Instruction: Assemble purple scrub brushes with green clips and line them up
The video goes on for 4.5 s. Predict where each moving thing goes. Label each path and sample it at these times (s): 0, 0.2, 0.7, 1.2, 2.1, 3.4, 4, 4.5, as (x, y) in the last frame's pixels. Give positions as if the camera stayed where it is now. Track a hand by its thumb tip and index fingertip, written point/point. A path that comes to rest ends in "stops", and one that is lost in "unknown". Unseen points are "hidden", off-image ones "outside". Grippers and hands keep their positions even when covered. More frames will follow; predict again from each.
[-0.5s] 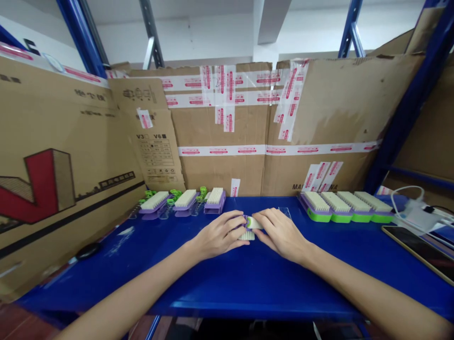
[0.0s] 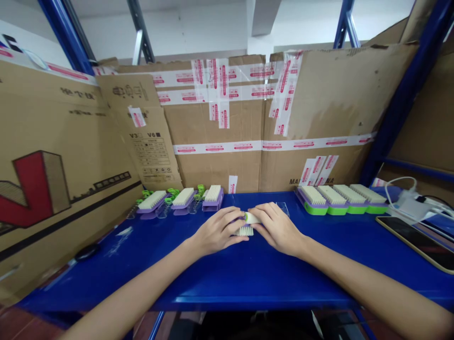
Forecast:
purple scrub brush: (243, 227) (240, 226) (241, 222) (239, 224) (240, 224) (240, 228) (248, 233) (252, 229)
white roller with green ends: (252, 218) (253, 218) (256, 214) (255, 218) (255, 218) (257, 221) (259, 222) (260, 213)
left hand: (246, 239)/(247, 224) (246, 239)/(245, 210) (244, 234)/(245, 204) (242, 237)/(245, 209) (242, 238)/(244, 210) (245, 243)/(247, 212) (248, 247)/(251, 225) (250, 243)/(251, 212)
right hand: (253, 225)/(247, 214) (254, 224)/(248, 215) (262, 209)/(255, 204) (261, 211)/(259, 207) (260, 216)/(257, 211) (255, 229)/(254, 219) (257, 229)/(252, 217) (264, 219)/(254, 206)

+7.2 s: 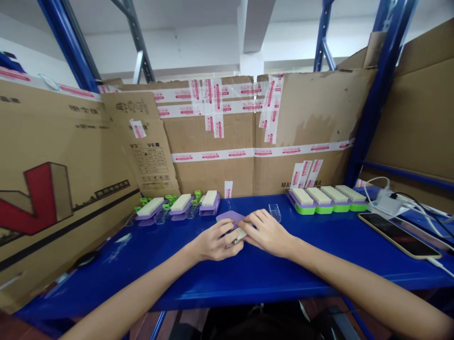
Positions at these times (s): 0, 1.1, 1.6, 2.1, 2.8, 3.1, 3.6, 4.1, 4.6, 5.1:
purple scrub brush: (229, 221) (233, 226) (238, 233) (234, 228) (237, 228) (236, 233) (239, 237) (234, 226) (232, 223) (230, 223)
white roller with green ends: (240, 233) (242, 235) (246, 223) (243, 210) (247, 218) (251, 224) (250, 232) (246, 233) (244, 232) (241, 232)
left hand: (239, 240)/(240, 244) (240, 245)/(239, 247) (242, 247)/(238, 221) (233, 231)/(230, 208) (235, 240)/(236, 215) (237, 246)/(239, 223) (242, 246)/(240, 243) (242, 240)/(243, 241) (240, 240)/(241, 243) (242, 242)/(243, 246)
right hand: (241, 236)/(238, 225) (243, 242)/(238, 227) (250, 226)/(242, 217) (250, 217)/(252, 211) (253, 214)/(251, 210) (246, 232)/(246, 221) (246, 239)/(241, 225) (244, 239)/(240, 226) (243, 239)/(239, 227) (244, 236)/(236, 229)

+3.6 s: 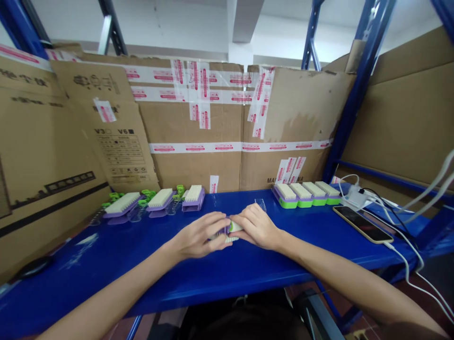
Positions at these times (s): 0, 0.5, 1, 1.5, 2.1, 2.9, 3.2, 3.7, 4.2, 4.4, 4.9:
purple scrub brush: (226, 230) (220, 220) (218, 217) (216, 217) (221, 217) (221, 216) (219, 216) (218, 217) (218, 216) (220, 216) (219, 222)
white roller with green ends: (236, 226) (232, 227) (230, 226) (227, 226) (227, 226) (227, 226) (227, 224) (225, 226) (226, 227) (227, 227) (229, 229)
right hand: (232, 233)/(227, 219) (230, 233)/(227, 220) (229, 233)/(225, 221) stops

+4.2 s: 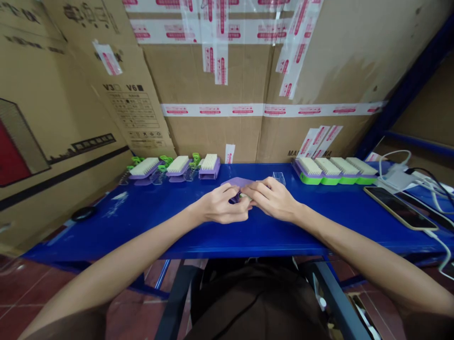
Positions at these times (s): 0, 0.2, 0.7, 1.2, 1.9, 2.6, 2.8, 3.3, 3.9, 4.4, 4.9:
purple scrub brush: (237, 186) (239, 186) (237, 191) (234, 192) (230, 185) (235, 188) (235, 190) (232, 189) (230, 178) (242, 185) (245, 180)
white roller with green ends: (245, 197) (246, 197) (249, 199) (256, 185) (264, 181) hidden hidden hidden hidden hidden hidden
left hand: (248, 204)/(241, 209) (249, 206)/(241, 210) (243, 210)/(243, 211) (245, 195)/(234, 176) (231, 175)/(227, 159) (241, 194)/(244, 174) (242, 199)/(243, 183) (229, 206)/(232, 174) (230, 184)/(222, 156) (241, 198)/(237, 161) (239, 191)/(237, 163)
right hand: (251, 199)/(238, 191) (251, 200)/(238, 193) (253, 202)/(241, 192) (255, 192)/(248, 178) (258, 183)/(260, 172) (259, 184)/(260, 179) (254, 188)/(252, 180) (252, 193)/(244, 184) (254, 193)/(251, 190) (255, 193)/(253, 192) (252, 197)/(250, 178)

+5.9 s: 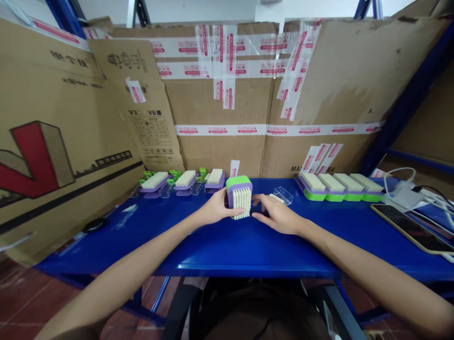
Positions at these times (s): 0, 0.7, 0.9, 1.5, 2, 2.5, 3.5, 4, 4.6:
purple scrub brush: (240, 196) (223, 179) (222, 178) (211, 172) (215, 175) (216, 176) (219, 179) (218, 178) (215, 177)
green clip with spring: hidden (239, 215) (239, 215) (246, 210) (248, 208) (250, 208) (249, 206) (250, 206) (253, 207)
left hand: (245, 211)/(242, 191) (227, 181)/(224, 178) (225, 179)/(225, 176) (212, 169)/(214, 169) (215, 170)/(215, 171) (216, 171)/(215, 172) (221, 175)/(219, 172) (219, 174)/(217, 172) (217, 174)/(214, 173)
right hand: (253, 215)/(251, 204) (250, 229)/(238, 217) (249, 230)/(238, 217) (253, 222)/(246, 215) (254, 219)/(249, 211) (255, 218)/(250, 213) (255, 219)/(249, 210) (255, 218)/(249, 211) (256, 215)/(254, 211)

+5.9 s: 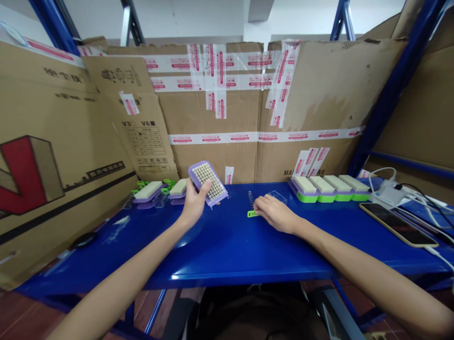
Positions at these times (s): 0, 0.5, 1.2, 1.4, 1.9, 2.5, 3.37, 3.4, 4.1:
purple scrub brush: (208, 183) (207, 184) (210, 187) (213, 190) (231, 207) (231, 208) (235, 211) (235, 212) (238, 215)
left hand: (210, 179)/(202, 179) (209, 178)/(194, 171) (211, 179)/(201, 175) (214, 181)/(202, 176) (229, 199)/(222, 190) (228, 196)/(217, 194) (227, 207)/(215, 208) (227, 208)/(215, 209) (239, 233)/(241, 203)
right hand: (255, 209)/(257, 214) (255, 211)/(254, 211) (254, 212)/(261, 213) (254, 209)/(257, 203) (242, 236)/(241, 207) (246, 222)/(248, 219) (254, 211)/(253, 213) (254, 210)/(253, 213) (256, 208)/(252, 208)

